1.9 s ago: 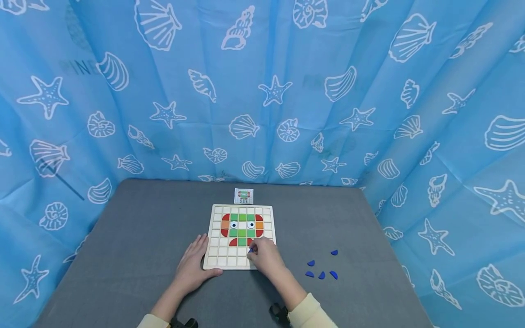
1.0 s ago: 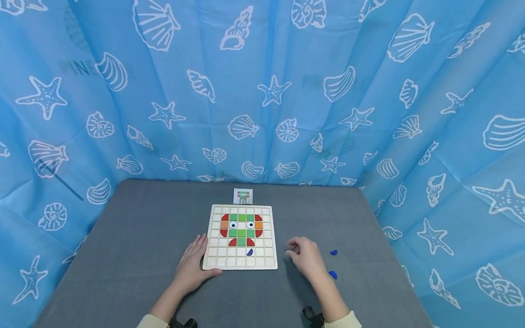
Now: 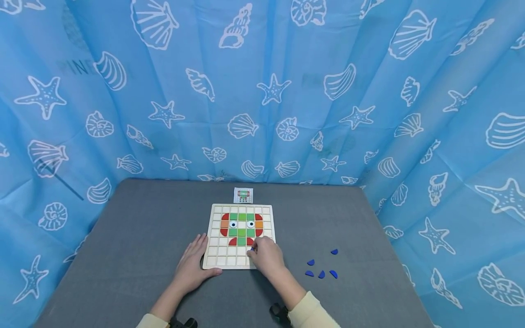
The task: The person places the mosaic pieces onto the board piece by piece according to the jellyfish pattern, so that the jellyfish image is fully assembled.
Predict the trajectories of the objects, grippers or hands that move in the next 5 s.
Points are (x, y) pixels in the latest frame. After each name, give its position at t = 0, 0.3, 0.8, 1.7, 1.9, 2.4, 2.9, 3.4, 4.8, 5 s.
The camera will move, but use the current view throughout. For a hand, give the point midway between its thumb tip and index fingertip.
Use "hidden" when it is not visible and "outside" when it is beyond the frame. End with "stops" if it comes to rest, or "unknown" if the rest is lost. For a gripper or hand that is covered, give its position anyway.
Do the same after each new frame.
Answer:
blue semicircle mosaic piece: (334, 273) (334, 273) (334, 273) (333, 275) (332, 275) (332, 277) (330, 276) (331, 273) (251, 262) (251, 262)
right hand: (255, 253) (254, 251) (268, 246) (340, 279) (338, 278) (336, 280) (335, 280) (333, 276) (254, 264) (254, 264)

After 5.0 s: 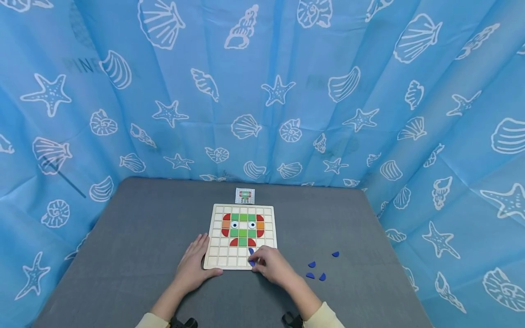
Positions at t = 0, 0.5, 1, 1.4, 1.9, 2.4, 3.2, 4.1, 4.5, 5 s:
blue semicircle mosaic piece: (312, 264) (312, 264) (312, 264) (312, 264) (312, 264) (312, 264) (309, 258) (306, 257) (286, 246) (251, 247)
right hand: (255, 265) (255, 262) (255, 262) (255, 262) (292, 250) (319, 261) (315, 257) (307, 260) (289, 247) (253, 249)

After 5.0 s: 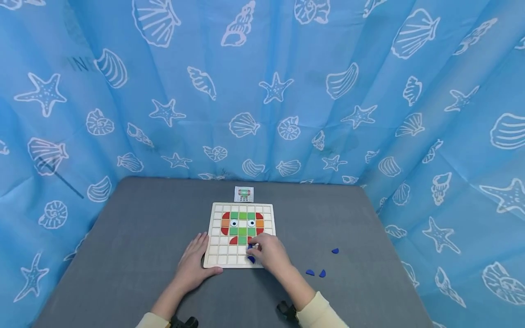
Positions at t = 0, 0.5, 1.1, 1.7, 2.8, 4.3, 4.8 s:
blue semicircle mosaic piece: (251, 245) (244, 248) stops
blue semicircle mosaic piece: (310, 272) (310, 272) (310, 272) hidden (306, 271) (253, 258) (242, 258)
right hand: (253, 247) (243, 252) (245, 249) (281, 251) (311, 275) (256, 258) (245, 259)

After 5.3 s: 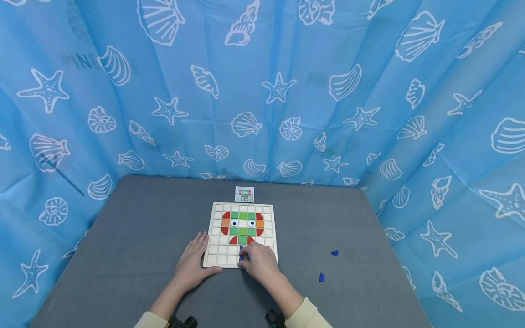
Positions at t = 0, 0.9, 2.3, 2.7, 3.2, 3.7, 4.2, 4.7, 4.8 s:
blue semicircle mosaic piece: (335, 252) (335, 252) (338, 251) (334, 251) (332, 249) (307, 243) (281, 240) (255, 242) (248, 243)
right hand: (243, 261) (272, 248) (343, 252) (338, 254) (335, 252) (310, 244) (284, 241) (256, 243) (250, 244)

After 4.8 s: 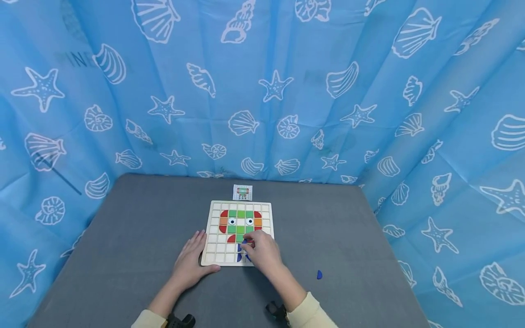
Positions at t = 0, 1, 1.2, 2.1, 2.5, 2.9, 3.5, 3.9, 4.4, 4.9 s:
blue semicircle mosaic piece: (246, 241) (231, 246) stops
blue semicircle mosaic piece: (319, 274) (319, 274) (319, 274) (319, 273) (319, 273) (316, 269) (297, 258) (278, 253) (258, 251) (233, 256)
right hand: (247, 243) (233, 249) (236, 248) (310, 258) (324, 275) (319, 272) (301, 259) (281, 253) (259, 252) (235, 257)

